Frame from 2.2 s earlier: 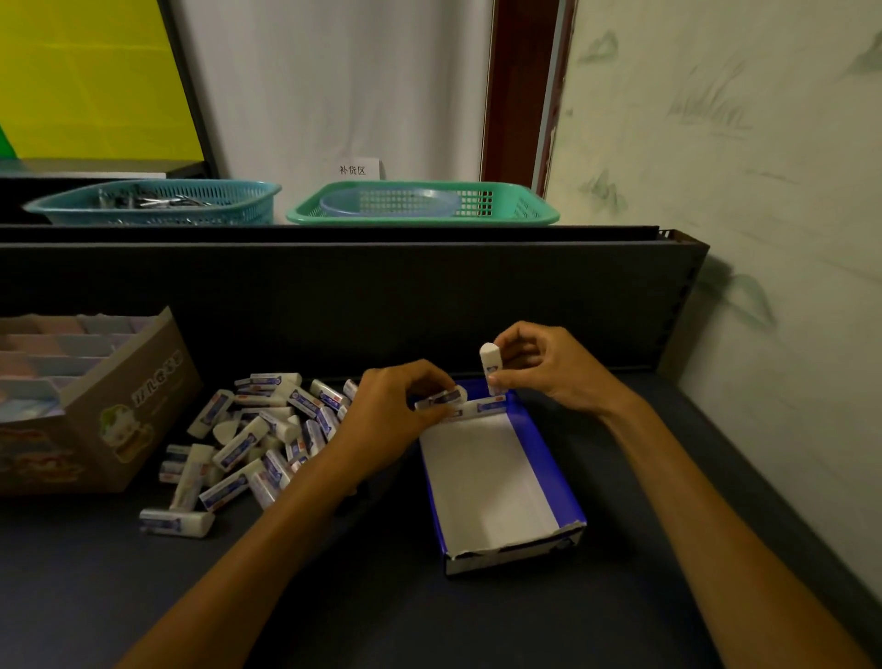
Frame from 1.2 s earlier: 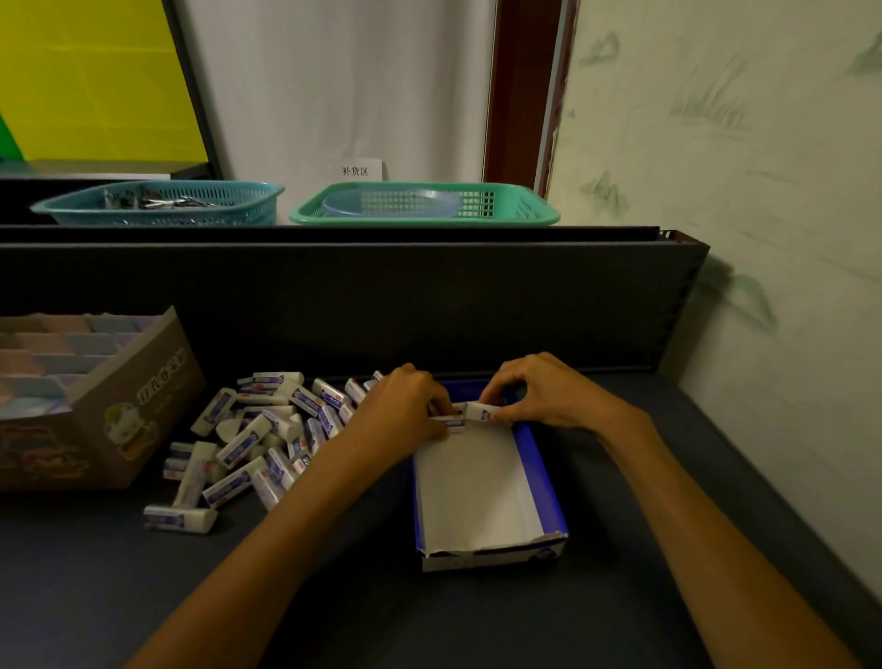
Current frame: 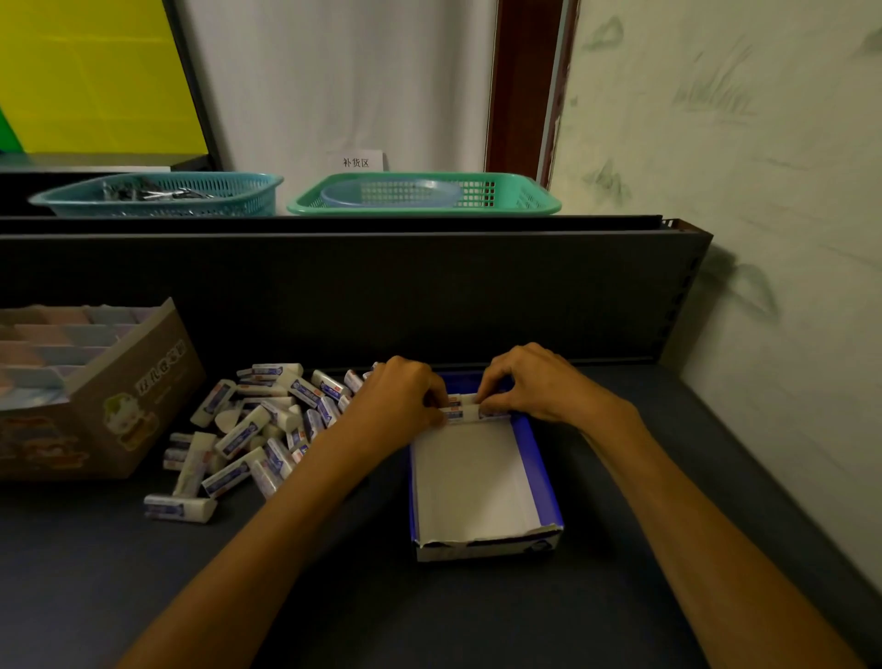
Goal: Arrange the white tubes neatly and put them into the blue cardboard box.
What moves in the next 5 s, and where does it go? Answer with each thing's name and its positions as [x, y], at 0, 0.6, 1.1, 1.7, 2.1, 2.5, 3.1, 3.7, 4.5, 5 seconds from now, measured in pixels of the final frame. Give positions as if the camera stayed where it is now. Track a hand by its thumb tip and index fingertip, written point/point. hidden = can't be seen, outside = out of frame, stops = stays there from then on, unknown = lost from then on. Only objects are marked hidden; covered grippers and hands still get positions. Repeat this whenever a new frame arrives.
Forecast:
white tube with blue label: hidden hidden [313, 468] [312, 472] [305, 460] [306, 434] [343, 399] [424, 387] [440, 401] [443, 422]
white tube with blue label: hidden hidden [341, 459] [354, 461] [357, 457] [335, 450] [431, 382] [485, 377] [491, 376] [488, 417]
left hand: [447, 410]/[450, 395] [440, 393]/[437, 368] [318, 416]/[320, 372] [308, 470]/[334, 441] [305, 462]/[316, 440] [312, 451]/[316, 416] [361, 419]/[365, 392] [433, 393]/[438, 364] [447, 409]/[454, 382] [449, 423]/[458, 402]
right hand: [480, 407]/[473, 400] [475, 395]/[468, 382] [390, 401]/[377, 375] [361, 454]/[330, 444] [345, 480]/[334, 448] [361, 466]/[348, 446] [441, 389]/[427, 368] [491, 375]/[488, 345] [489, 378]/[478, 352] [478, 416]/[465, 402]

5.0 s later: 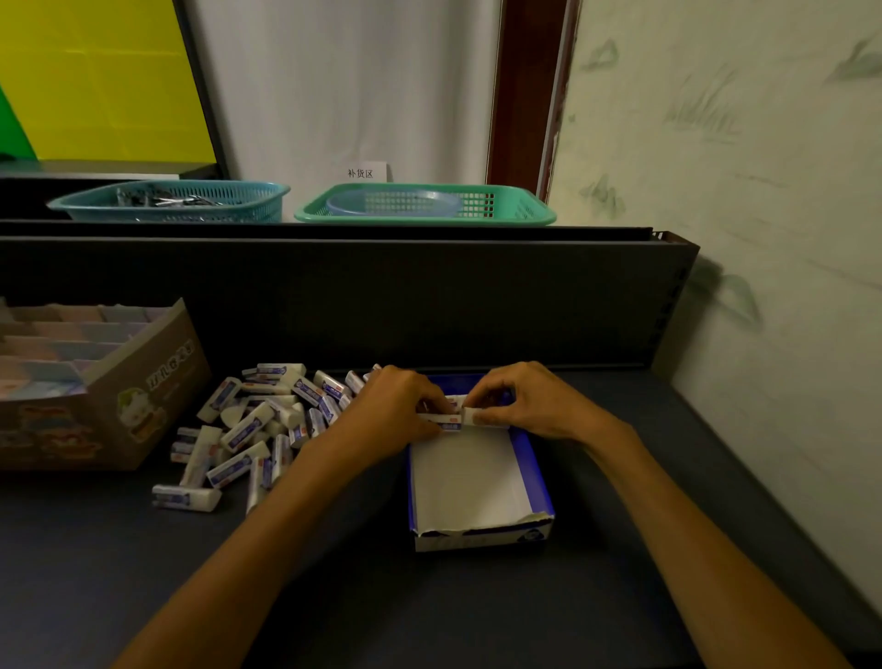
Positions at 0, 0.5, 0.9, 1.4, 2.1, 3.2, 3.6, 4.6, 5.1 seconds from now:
white tube with blue label: hidden hidden hidden hidden hidden [316, 436] [324, 446] [386, 379] [412, 380]
white tube with blue label: hidden hidden hidden hidden hidden [347, 418] [357, 413] [454, 376] [473, 364]
left hand: [445, 422]/[454, 402] [446, 420]/[453, 403] [447, 416]/[451, 404] [446, 415]/[451, 403] [372, 399]/[370, 363] [328, 443]/[334, 406] [323, 448]/[341, 422] [403, 394]/[403, 362] [426, 388]/[433, 361]
right hand: [473, 415]/[461, 403] [483, 418]/[473, 405] [483, 420]/[473, 410] [484, 422]/[472, 411] [439, 394]/[429, 366] [362, 431]/[358, 419] [370, 423]/[358, 389] [463, 389]/[458, 359] [484, 373]/[473, 348]

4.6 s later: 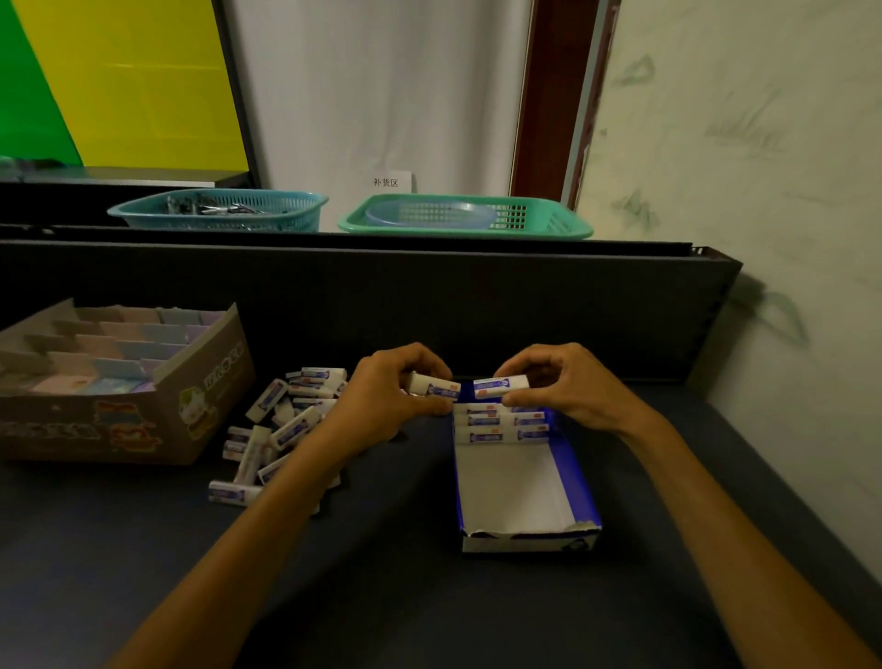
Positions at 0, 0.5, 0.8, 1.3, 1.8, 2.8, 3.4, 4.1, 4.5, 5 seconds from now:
white tube with blue label: [434, 388] [458, 389] [463, 390] [481, 402] [486, 431] [489, 448] [479, 447] stops
white tube with blue label: [500, 386] [519, 375] [516, 376] [525, 397] [530, 429] [526, 447] stops
white tube with blue label: hidden hidden hidden hidden hidden hidden hidden [304, 415] [306, 385] [376, 376]
white tube with blue label: hidden hidden hidden hidden hidden hidden hidden [364, 419] [375, 405] [458, 382]
left hand: [448, 402]/[449, 371] [470, 397]/[477, 370] [470, 395]/[477, 369] [488, 408]/[493, 386] [491, 434]/[496, 414] [489, 441]/[493, 428] [452, 408]/[454, 381] [311, 421]/[315, 398] [307, 398]/[317, 362] [385, 390]/[381, 360]
right hand: [507, 400]/[502, 370] [528, 384]/[517, 360] [526, 384]/[517, 358] [526, 399]/[513, 378] [526, 426]/[512, 414] [526, 441]/[514, 432] [503, 414]/[494, 396] [371, 425]/[368, 393] [387, 411]/[382, 393] [473, 390]/[467, 370]

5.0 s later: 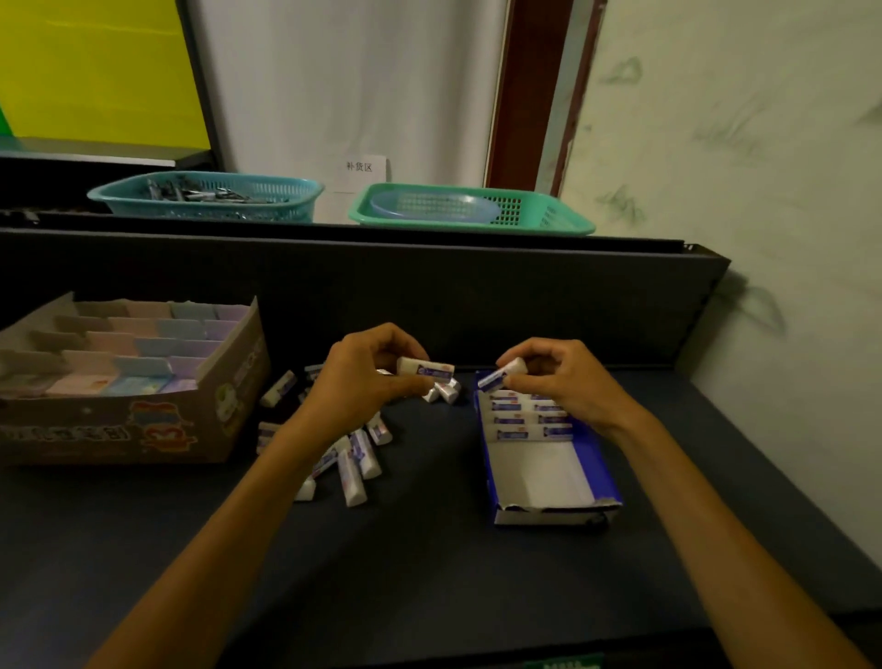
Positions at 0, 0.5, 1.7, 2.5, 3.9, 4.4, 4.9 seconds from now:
white tube with blue label: [426, 370] [499, 369] [517, 441] stops
white tube with blue label: [502, 374] [560, 374] [556, 439] stops
white tube with blue label: hidden hidden hidden hidden [291, 437] [303, 397] [391, 397]
white tube with blue label: hidden hidden hidden hidden [374, 402] [392, 384] [481, 380]
left hand: [429, 382]/[424, 354] [498, 377]/[506, 354] [521, 440]/[525, 421] [519, 436]/[524, 421] [306, 446]/[294, 413] [314, 414]/[315, 380] [393, 408]/[406, 381]
right hand: [508, 381]/[501, 361] [565, 379]/[552, 356] [550, 437]/[534, 424] [554, 439]/[540, 431] [351, 416]/[371, 409] [397, 392]/[393, 371] [493, 388]/[486, 366]

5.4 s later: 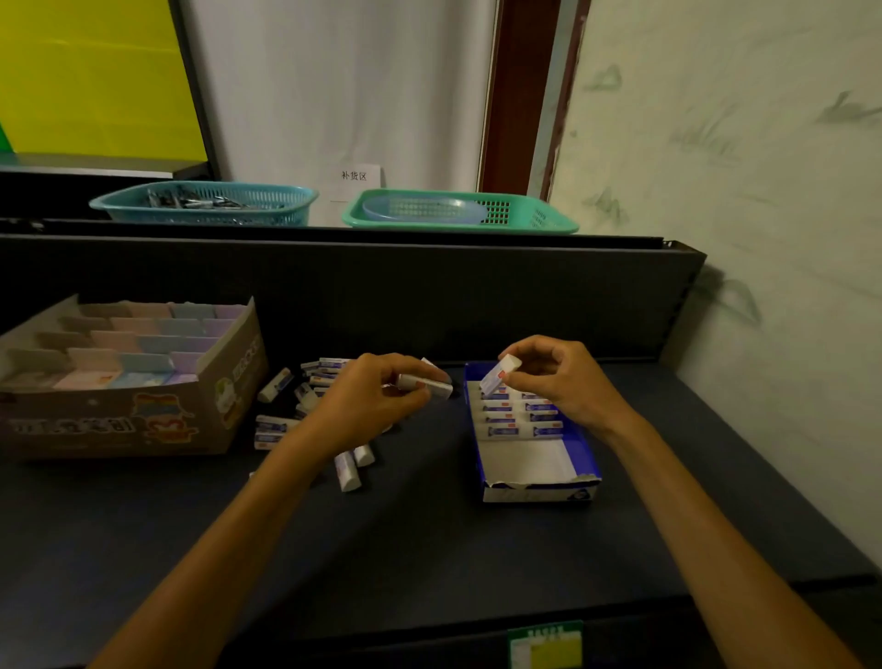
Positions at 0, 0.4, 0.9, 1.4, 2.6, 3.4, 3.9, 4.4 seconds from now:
white tube with blue label: [425, 386] [455, 380] [476, 387] [498, 398] [508, 443] [508, 441] [501, 441] [501, 441]
white tube with blue label: [499, 374] [523, 373] [537, 372] [547, 398] [546, 440] stops
left hand: [425, 391]/[447, 372] [453, 389]/[472, 362] [473, 395]/[491, 369] [498, 409]/[507, 381] [503, 443]/[511, 420] [502, 434]/[509, 418] [433, 397]/[432, 369] [326, 433]/[324, 404]
right hand: [506, 379]/[503, 355] [525, 374]/[517, 351] [537, 371]/[528, 351] [542, 408]/[536, 389] [543, 438]/[528, 426] [543, 440]/[530, 431] [485, 404]/[477, 385] [382, 419]/[372, 390]

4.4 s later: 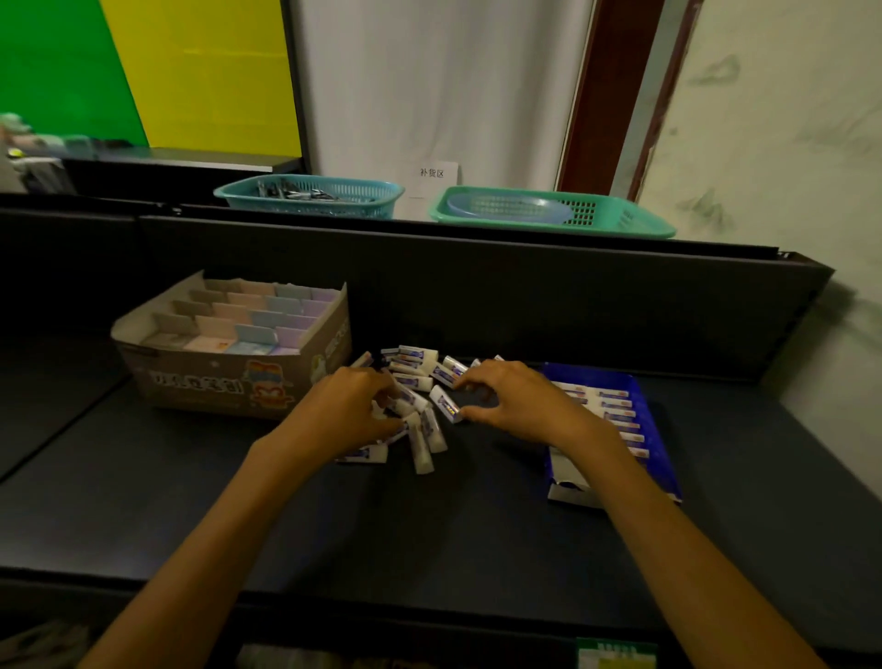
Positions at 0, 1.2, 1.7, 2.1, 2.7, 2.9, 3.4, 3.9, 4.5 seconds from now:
white tube with blue label: [397, 406] [432, 398] [497, 398] [540, 390] [569, 391] [573, 392] [572, 397] [585, 436] [580, 459]
white tube with blue label: [445, 404] [498, 394] [573, 400] [608, 408] [617, 405] [618, 405] [627, 405] [624, 435] [617, 463]
left hand: [405, 417]/[405, 389] [436, 411]/[445, 386] [507, 409]/[518, 380] [551, 396]/[560, 380] [563, 381]/[588, 373] [572, 399]/[599, 375] [577, 398]/[589, 378] [588, 439]/[598, 419] [580, 454]/[589, 434]
right hand: [458, 410]/[449, 381] [506, 405]/[495, 377] [583, 416]/[570, 389] [618, 426]/[607, 397] [630, 425]/[616, 394] [631, 426]/[618, 396] [639, 428]/[628, 397] [642, 449]/[625, 421] [632, 466]/[614, 442]

